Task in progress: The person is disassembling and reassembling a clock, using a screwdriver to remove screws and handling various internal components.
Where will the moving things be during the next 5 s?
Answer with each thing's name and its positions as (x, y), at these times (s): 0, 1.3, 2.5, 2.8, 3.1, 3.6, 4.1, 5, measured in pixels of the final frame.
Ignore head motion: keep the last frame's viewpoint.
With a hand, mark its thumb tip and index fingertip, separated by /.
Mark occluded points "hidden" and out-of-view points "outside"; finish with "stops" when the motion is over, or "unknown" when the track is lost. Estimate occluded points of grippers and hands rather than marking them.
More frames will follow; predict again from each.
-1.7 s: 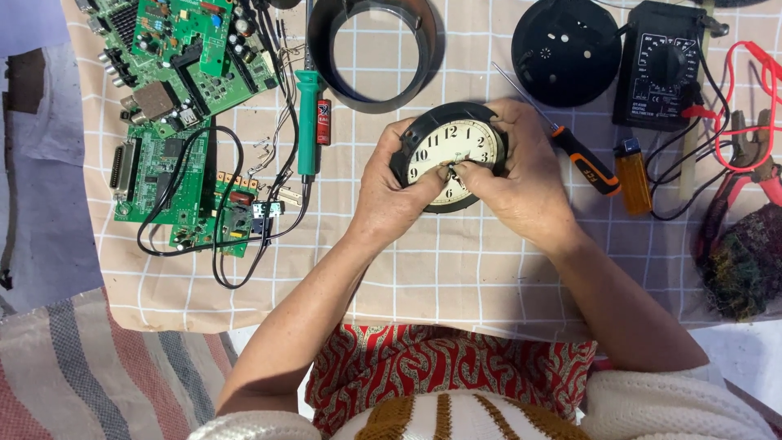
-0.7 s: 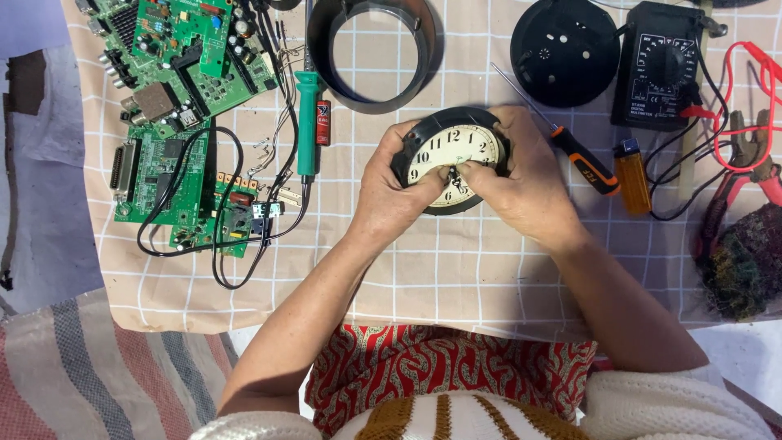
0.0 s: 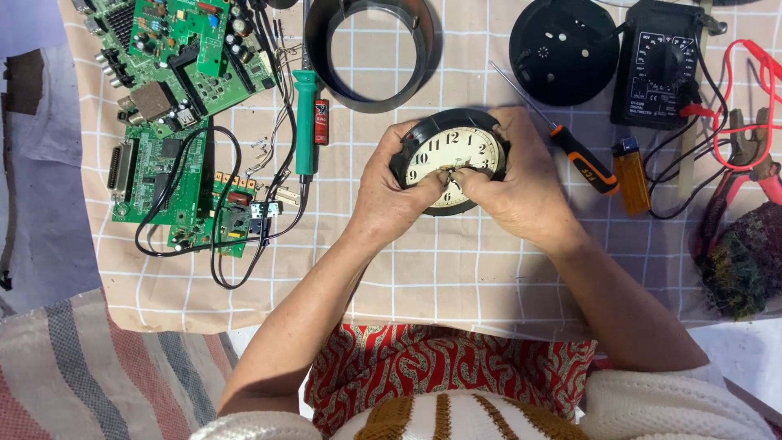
small clock with cream dial: (448, 161) (449, 160) (428, 139) (434, 145) (438, 151) (444, 155) (443, 156) (448, 161)
thin clock hand: hidden hidden hidden hidden (504, 134) (503, 132) (492, 138) (458, 171)
left hand: (438, 173)/(431, 130) (440, 170)/(431, 131) (410, 143)/(401, 124) (416, 149)/(407, 130) (422, 150)/(414, 132) (428, 154)/(421, 133) (428, 155)/(421, 133) (434, 161)/(428, 132)
right hand: (460, 171)/(474, 126) (469, 157)/(483, 121) (489, 166)/(502, 167) (495, 148)/(501, 143) (518, 145)/(509, 124) (523, 137)/(519, 126) (506, 139)/(502, 144) (477, 169)/(474, 161)

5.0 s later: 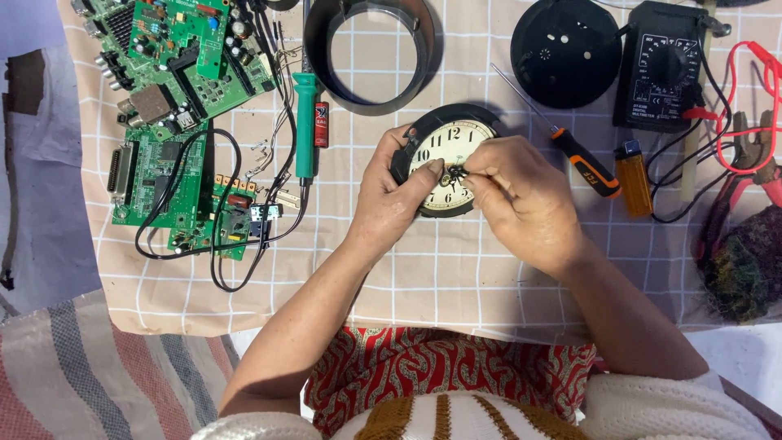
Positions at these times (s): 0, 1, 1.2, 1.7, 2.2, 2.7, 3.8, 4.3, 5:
left hand: (434, 162)/(428, 132) (444, 168)/(436, 133) (444, 171)/(435, 133) (442, 174)/(432, 138) (441, 167)/(428, 132) (446, 169)/(429, 135) (447, 175)/(434, 135) (444, 176)/(434, 134) (444, 159)/(431, 133)
right hand: (477, 170)/(474, 162) (476, 172)/(475, 166) (476, 173)/(475, 166) (470, 175)/(470, 171) (490, 154)/(514, 122) (466, 177)/(497, 95) (471, 177)/(479, 127) (468, 179)/(478, 128) (472, 156)/(469, 111)

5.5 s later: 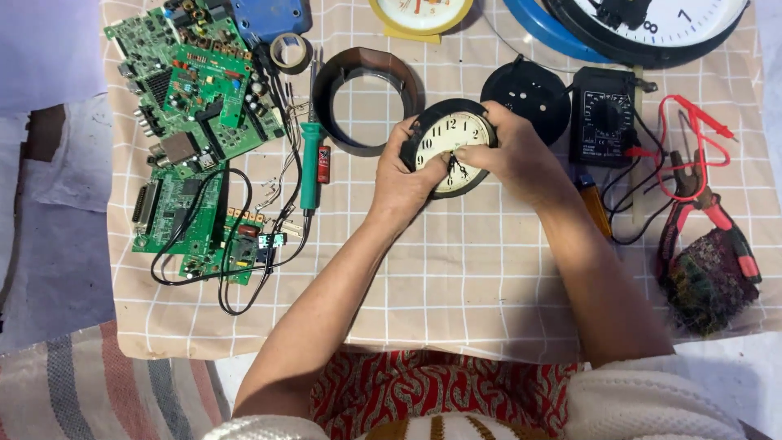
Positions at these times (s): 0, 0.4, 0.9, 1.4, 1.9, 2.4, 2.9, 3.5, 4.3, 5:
small clock with cream dial: (450, 148) (448, 150) (449, 152) (450, 149) (450, 151) (449, 151) (454, 156) (467, 201) (463, 201) (461, 189)
black round back cover: (525, 100) (525, 100) (525, 100) (525, 100) (525, 100) (525, 100) (525, 100) (525, 100) (525, 100) (526, 82)
left hand: (447, 154)/(429, 123) (446, 156)/(428, 121) (443, 159)/(426, 120) (443, 159)/(427, 119) (445, 160)/(429, 124) (443, 157)/(428, 121) (444, 153)/(441, 142) (459, 185)/(461, 173) (457, 185)/(462, 175) (444, 158)/(458, 156)
right hand: (451, 154)/(457, 119) (451, 155)/(454, 124) (450, 158)/(454, 126) (450, 154)/(453, 125) (450, 157)/(454, 129) (449, 159)/(455, 132) (545, 80)/(527, 94) (568, 73)/(571, 87) (531, 88)/(533, 96) (495, 110)/(497, 91)

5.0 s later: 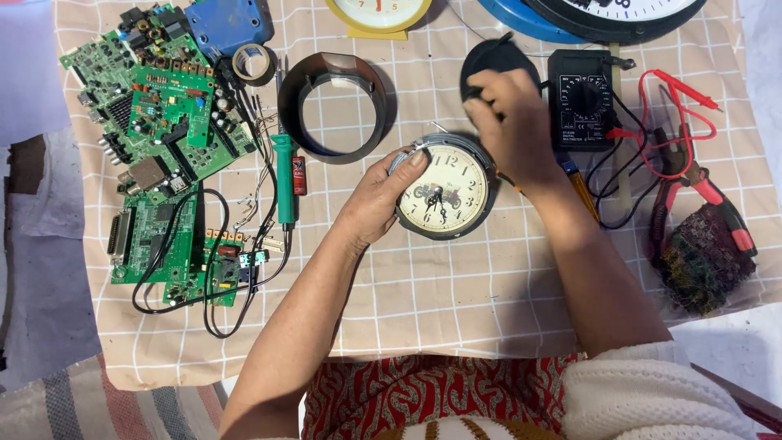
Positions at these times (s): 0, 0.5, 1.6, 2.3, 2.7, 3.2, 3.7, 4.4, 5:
small clock with cream dial: (442, 188) (443, 189) (382, 262) (395, 282) (380, 278) (412, 253) (394, 245) stops
black ring-shaped clock casing: (334, 106) (334, 106) (380, 140) (405, 145) (410, 147) (472, 100) (402, 126) (365, 148) (391, 75)
black round back cover: (499, 71) (502, 54) (485, 77) stops
clear round clock glass: (337, 115) (337, 115) (381, 150) (404, 156) (406, 159) (466, 114) (396, 142) (372, 150) hidden
left hand: (422, 157)/(438, 153) (424, 158)/(435, 164) (345, 218)/(384, 218) (368, 258)/(379, 234) (350, 249)/(370, 228) (401, 235)/(394, 216) (368, 214)/(339, 187) (320, 155)/(313, 125) (322, 91)/(314, 64)
right hand: (471, 102)/(472, 82) (474, 97)/(475, 84) (425, 194)/(424, 181) (441, 202)/(442, 189) (445, 200)/(445, 189) (503, 171)/(508, 157) (437, 183)/(441, 165) (439, 150)/(430, 138) (409, 134)/(439, 83)

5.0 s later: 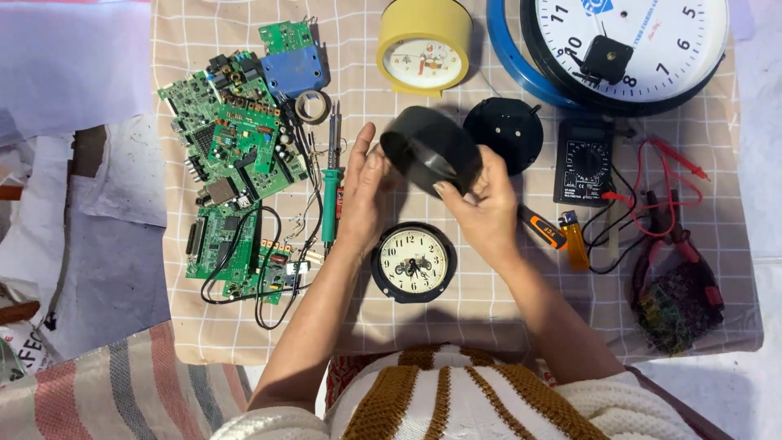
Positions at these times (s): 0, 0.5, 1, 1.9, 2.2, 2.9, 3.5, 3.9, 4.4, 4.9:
black ring-shaped clock casing: (430, 152) (418, 175) (435, 167) (353, 168) (360, 184) (424, 215) (414, 230) (380, 218) (394, 191) (416, 193)
multicoloured cleaning rag: (677, 308) (677, 308) (677, 308) (673, 291) (666, 316) (377, 288) (398, 238) (417, 204) (417, 236) (417, 261)
left hand: (376, 157)/(369, 126) (375, 169)/(384, 136) (412, 176)/(386, 128) (291, 174)/(330, 161) (300, 188)/(335, 173) (355, 235)/(373, 189) (402, 245)/(378, 205) (372, 215)/(348, 181) (409, 208)/(364, 174) (416, 202)/(379, 174)
right hand: (437, 186)/(465, 151) (433, 194)/(437, 180) (441, 204)/(465, 182) (667, 276)/(689, 260) (721, 290)/(713, 296) (390, 257)/(367, 223) (413, 212)/(406, 197) (425, 208)/(404, 191) (425, 209)/(420, 207) (427, 225)/(422, 220)

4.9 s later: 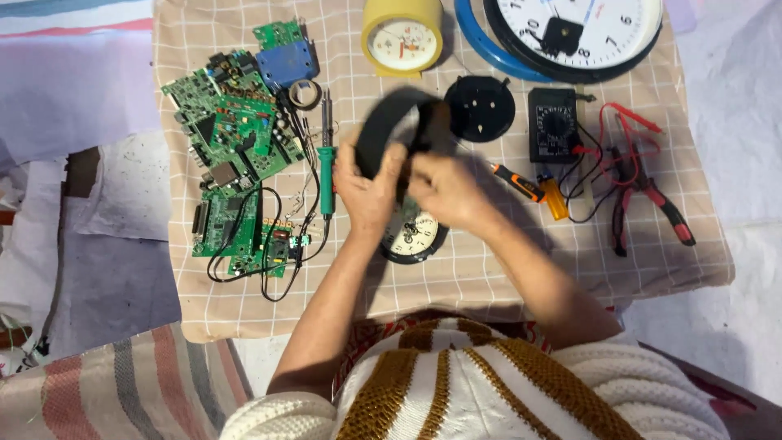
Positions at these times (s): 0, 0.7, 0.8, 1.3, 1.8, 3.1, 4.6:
black ring-shaped clock casing: (403, 134) (425, 126) (402, 118) (444, 159) stops
multicoloured cleaning rag: (409, 208) (417, 198) (463, 190) (483, 197) (468, 193) (421, 119) (440, 134)
clear round clock glass: (389, 185) (389, 185) (389, 185) (389, 185) (380, 196) (401, 151) (434, 162)
left hand: (404, 146)/(370, 125) (402, 140)/(378, 110) (375, 121)/(364, 97) (407, 162)/(391, 137) (396, 251)/(377, 196) (383, 158)/(404, 143) (413, 141)/(413, 146)
right hand: (416, 181)/(411, 178) (444, 175)/(439, 177) (483, 180)/(464, 162) (504, 185)/(497, 174) (493, 180)/(487, 171) (421, 139)/(420, 137) (419, 151)/(416, 123)

